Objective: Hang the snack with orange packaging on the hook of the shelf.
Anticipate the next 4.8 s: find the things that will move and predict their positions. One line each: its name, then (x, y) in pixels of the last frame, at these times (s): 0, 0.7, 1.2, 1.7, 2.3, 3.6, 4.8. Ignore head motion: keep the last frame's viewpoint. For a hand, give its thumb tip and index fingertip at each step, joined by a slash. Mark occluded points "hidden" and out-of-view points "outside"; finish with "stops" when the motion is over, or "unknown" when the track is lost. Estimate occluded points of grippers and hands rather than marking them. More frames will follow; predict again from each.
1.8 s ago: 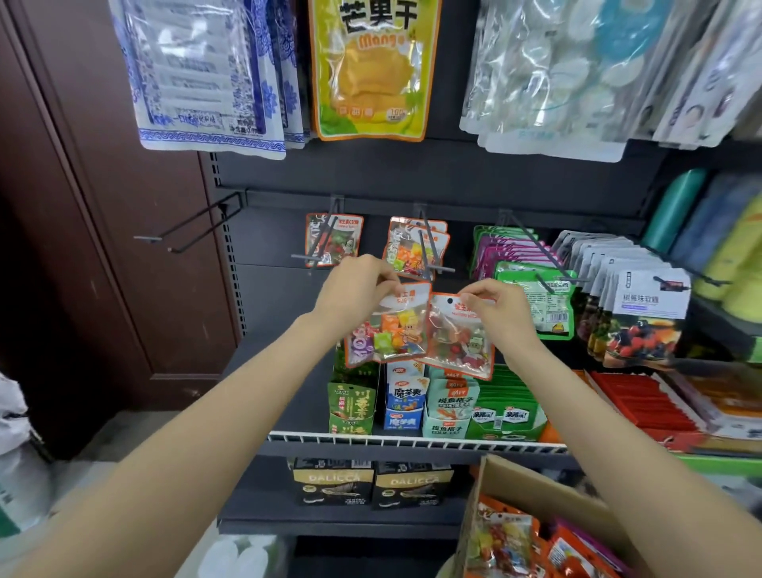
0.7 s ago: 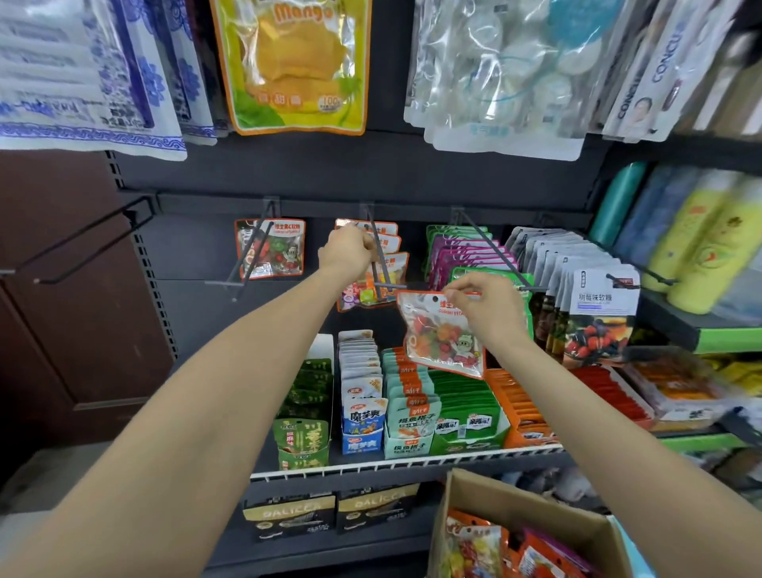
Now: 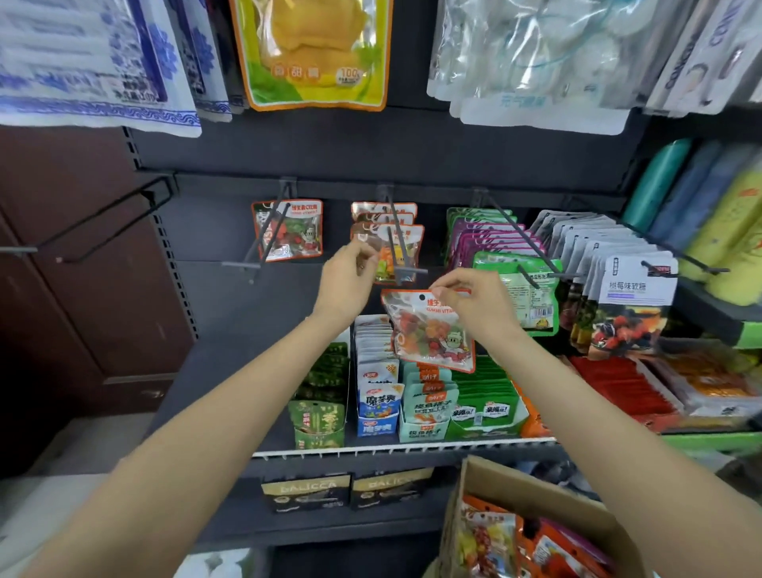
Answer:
orange-edged bag of fruit gummies: (429, 329) (269, 330) (270, 310) (293, 236) (288, 230) stops
orange-edged bag of colorful square candies: hidden hidden hidden hidden hidden outside (439, 381)
orange-edged bag of purple and yellow candies: hidden hidden hidden hidden hidden outside (370, 386)
left hand: (369, 261)/(377, 262) (223, 287)/(226, 288) (226, 266)/(230, 269) (253, 212)/(264, 212) (252, 233)/(245, 230) outside (397, 352)/(371, 376)
right hand: (431, 288)/(426, 291) (272, 283)/(265, 285) (276, 265)/(268, 265) (323, 215)/(310, 207) (310, 236)/(312, 221) outside (453, 343)/(461, 357)

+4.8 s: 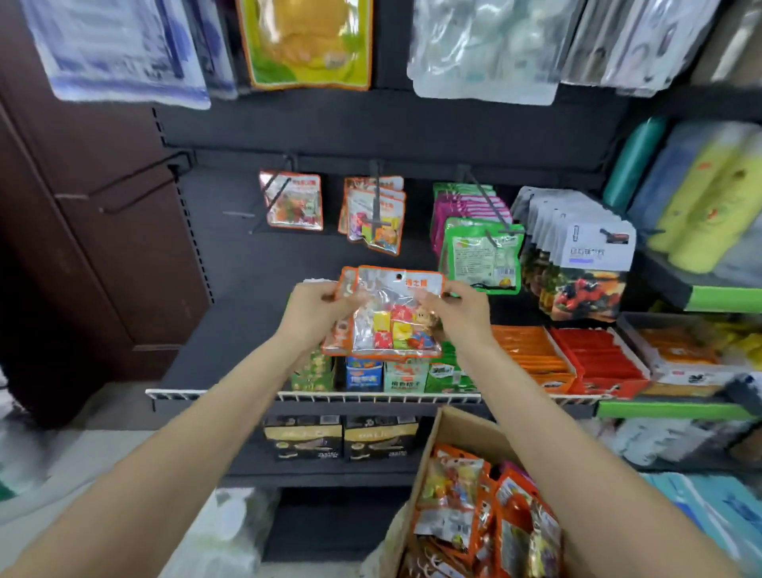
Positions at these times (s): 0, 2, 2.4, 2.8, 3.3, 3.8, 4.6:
orange-edged bag of colorful square candies: (399, 313) (358, 207) (356, 204) (356, 204) hidden hidden hidden
orange-edged bag of purple and yellow candies: (343, 316) (341, 268) (366, 282) (376, 271) (380, 225) (377, 217) hidden
left hand: (365, 288)/(346, 310) (327, 233)/(304, 251) (349, 246)/(345, 261) (350, 233)/(347, 256) (349, 197)/(348, 197) (350, 214)/(341, 216) (423, 568)/(440, 557)
right hand: (414, 285)/(421, 297) (388, 225)/(385, 220) (382, 249)/(381, 253) (386, 234)/(385, 239) (401, 195)/(394, 195) (393, 217)/(405, 200) outside/(479, 561)

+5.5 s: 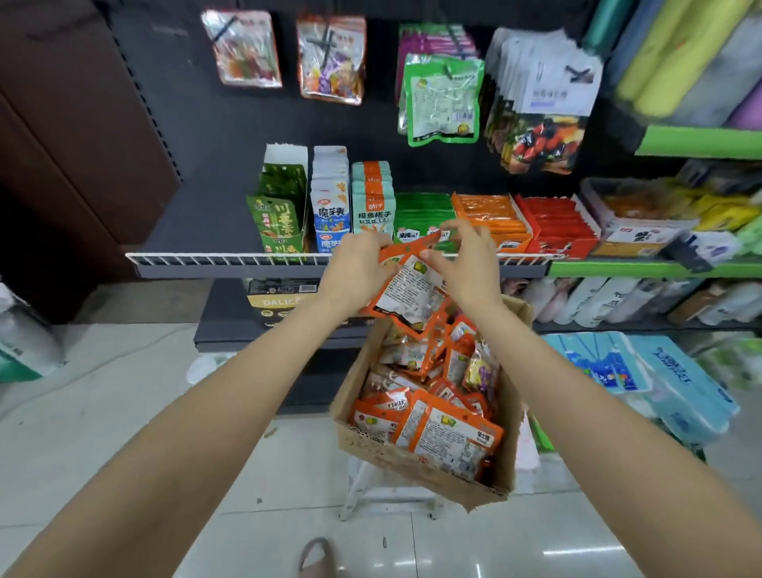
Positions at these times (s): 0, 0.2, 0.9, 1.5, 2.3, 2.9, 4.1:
orange-edged bag of orange and pink candies: (419, 284) (398, 224) (333, 116) (321, 102) (330, 67) (308, 43) (308, 43)
orange-edged bag of colorful square candies: (391, 290) (379, 230) (299, 142) (272, 119) (297, 112) (347, 123) (339, 129)
left hand: (395, 257)/(387, 258) (384, 195)/(373, 208) (281, 99)/(284, 99) (246, 52)/(255, 49) (263, 53)/(270, 55) (305, 75)/(318, 88) (307, 99)/(309, 57)
right hand: (422, 243)/(440, 227) (399, 183)/(403, 218) (363, 89)/(357, 101) (353, 62)/(344, 71) (355, 43)/(362, 44) (332, 105)/(323, 100) (356, 108)/(357, 63)

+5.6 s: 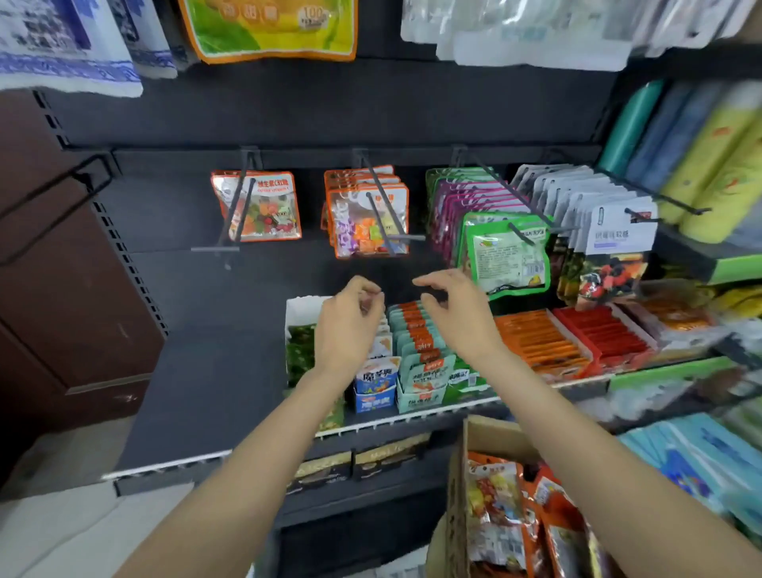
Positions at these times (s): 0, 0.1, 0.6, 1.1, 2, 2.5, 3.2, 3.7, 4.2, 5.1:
orange-edged bag of colorful square candies: hidden outside outside outside (453, 372) (417, 296) (403, 272) (369, 223) (378, 223) (378, 223)
orange-edged bag of colorful square candies: hidden hidden outside outside (412, 364) (355, 334) (355, 298) (348, 277) (378, 312) (396, 289)
left hand: (382, 297)/(384, 296) (410, 333)/(412, 340) (539, 573)/(540, 559) outside (431, 318)/(429, 323) (366, 277)/(356, 240) (357, 242)/(353, 240) (344, 229)/(339, 232) (370, 267)/(368, 274) (388, 290)/(368, 237)
right hand: (429, 297)/(417, 280) (455, 334)/(441, 322) outside outside (446, 312)/(463, 335) (410, 259)/(408, 263) (403, 235)/(398, 232) (394, 184)/(383, 190) (392, 289)/(386, 276) (430, 262)/(423, 247)

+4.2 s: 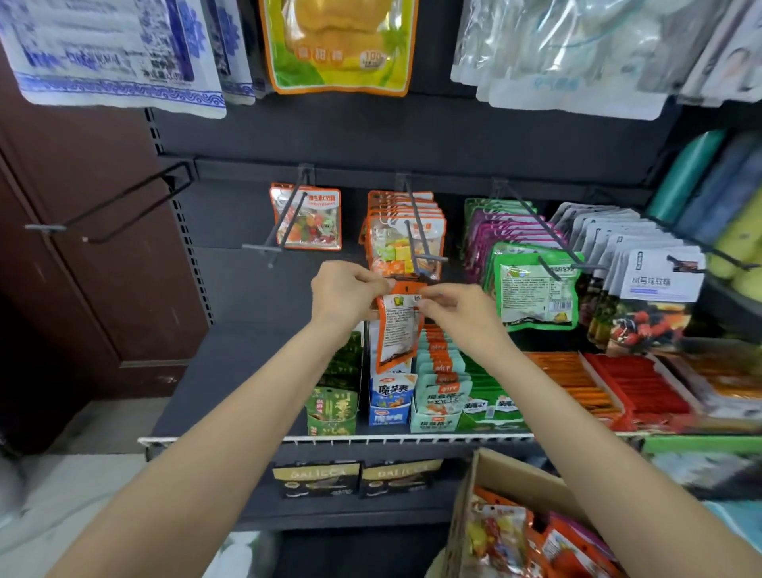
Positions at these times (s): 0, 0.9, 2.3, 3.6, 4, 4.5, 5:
orange-edged bag of colorful square candies: (399, 327) (418, 308) (406, 252) stops
orange-edged bag of jelly beans: hidden hidden hidden outside (565, 416) (450, 347) (447, 349)
orange-edged bag of jelly beans: hidden hidden hidden outside (481, 405) (420, 331) (419, 348)
left hand: (395, 283)/(393, 289) (409, 306)/(397, 255) (438, 367)/(440, 370) (540, 556)/(500, 490) (456, 361)/(447, 368) (432, 298)/(415, 309) (413, 306)/(420, 307)
right hand: (413, 305)/(410, 294) (451, 285)/(447, 270) (483, 389)/(473, 363) (580, 530)/(584, 516) (546, 366)/(563, 373) (450, 291)/(424, 309) (417, 305)/(422, 303)

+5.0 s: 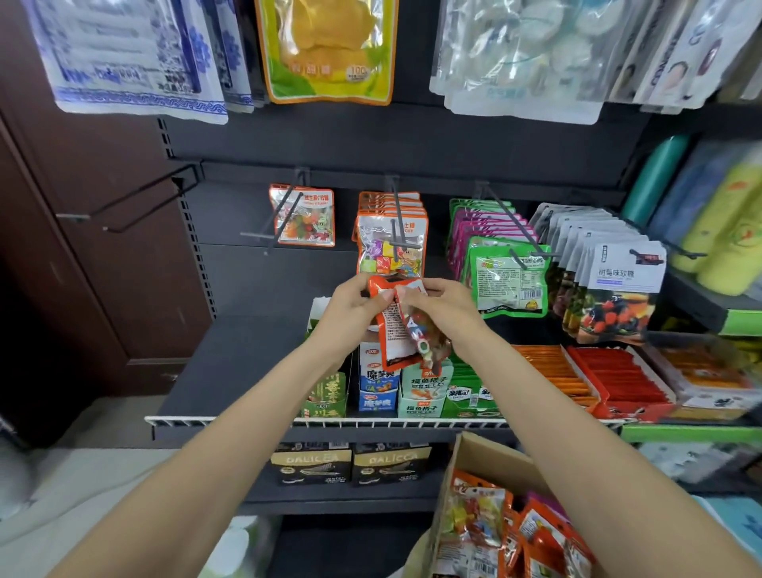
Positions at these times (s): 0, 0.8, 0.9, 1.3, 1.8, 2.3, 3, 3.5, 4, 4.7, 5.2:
orange-edged bag of jelly beans: (421, 328) (339, 325) (311, 318) (264, 284) (285, 231) (282, 217) (284, 211) (284, 211) (284, 211) hidden hidden
orange-edged bag of jelly beans: (394, 324) (271, 322) (240, 310) (189, 281) (207, 248) (234, 265) (267, 305) (258, 287) (281, 246) (292, 214) (305, 230)
left hand: (390, 287)/(395, 288) (258, 290)/(248, 304) (226, 282)/(218, 296) (179, 254)/(170, 266) (204, 229)/(195, 240) (240, 251)/(230, 265) (245, 278)/(243, 254) (229, 260)/(227, 243) (254, 229)/(255, 231) (267, 213)/(265, 223) (363, 368)/(370, 373)
right hand: (395, 288)/(401, 288) (351, 282)/(354, 288) (326, 272)/(327, 277) (285, 242)/(287, 244) (309, 207)/(310, 216) (294, 243)/(302, 230) (292, 271)/(284, 268) (284, 247)/(285, 249) (309, 220)/(310, 212) (319, 206)/(324, 188) (406, 391)/(396, 386)

